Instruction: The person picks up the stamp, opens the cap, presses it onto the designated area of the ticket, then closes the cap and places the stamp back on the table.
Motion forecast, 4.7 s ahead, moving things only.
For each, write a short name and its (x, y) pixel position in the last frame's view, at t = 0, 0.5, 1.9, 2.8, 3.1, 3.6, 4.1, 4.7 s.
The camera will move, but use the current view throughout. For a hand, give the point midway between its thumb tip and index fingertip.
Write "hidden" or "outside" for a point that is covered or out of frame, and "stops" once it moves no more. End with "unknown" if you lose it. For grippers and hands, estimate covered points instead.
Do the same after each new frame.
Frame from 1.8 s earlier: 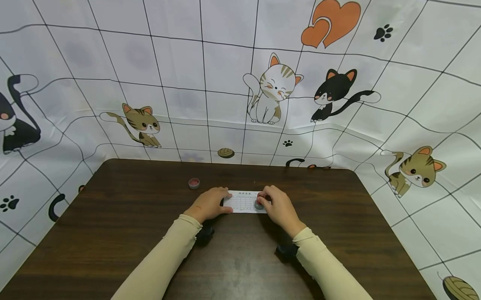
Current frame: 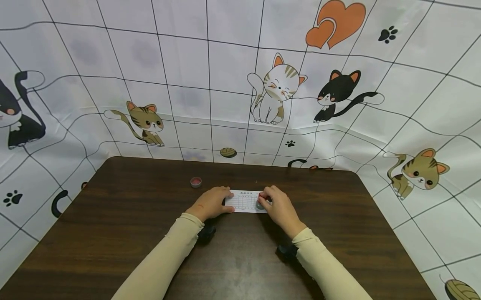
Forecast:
red and gray stamp: (261, 201) (261, 200) (261, 199) (287, 182) (293, 177) (296, 179) (293, 181) (293, 182)
right hand: (257, 199) (257, 200) (258, 199) (289, 177) (296, 171) (298, 174) (296, 177) (295, 178)

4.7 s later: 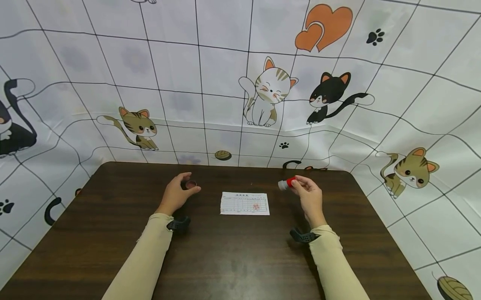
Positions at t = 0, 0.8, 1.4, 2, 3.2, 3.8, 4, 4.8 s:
red and gray stamp: (288, 183) (288, 183) (283, 183) (277, 182) (256, 184) (252, 185) (250, 185) (245, 188)
clear round stamp cap: (191, 184) (193, 184) (198, 182) (204, 183) (218, 187) (224, 187) (227, 188) (233, 190)
left hand: (193, 180) (193, 181) (200, 182) (204, 182) (219, 186) (225, 186) (228, 189) (233, 190)
right hand: (290, 179) (290, 180) (286, 179) (280, 180) (259, 182) (256, 183) (253, 184) (249, 186)

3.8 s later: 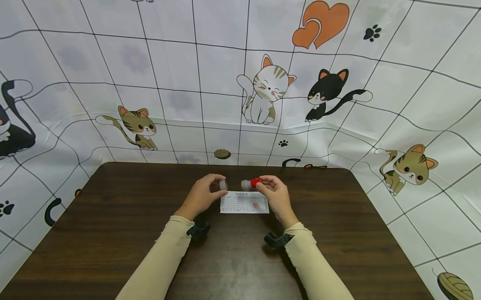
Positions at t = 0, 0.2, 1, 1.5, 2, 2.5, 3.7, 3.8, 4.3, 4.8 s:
red and gray stamp: (251, 183) (249, 183) (244, 187) (244, 187) (243, 189) (244, 187) (271, 182) (273, 180) (279, 177) (278, 176)
clear round stamp cap: (223, 185) (226, 186) (232, 188) (233, 189) (234, 189) (236, 190) (264, 185) (266, 183) (274, 180) (275, 180)
left hand: (224, 185) (227, 187) (233, 189) (234, 189) (235, 191) (236, 190) (227, 204) unknown
right hand: (255, 182) (253, 183) (248, 185) (247, 186) (246, 187) (247, 185) (274, 178) (276, 177) (279, 172) (275, 172)

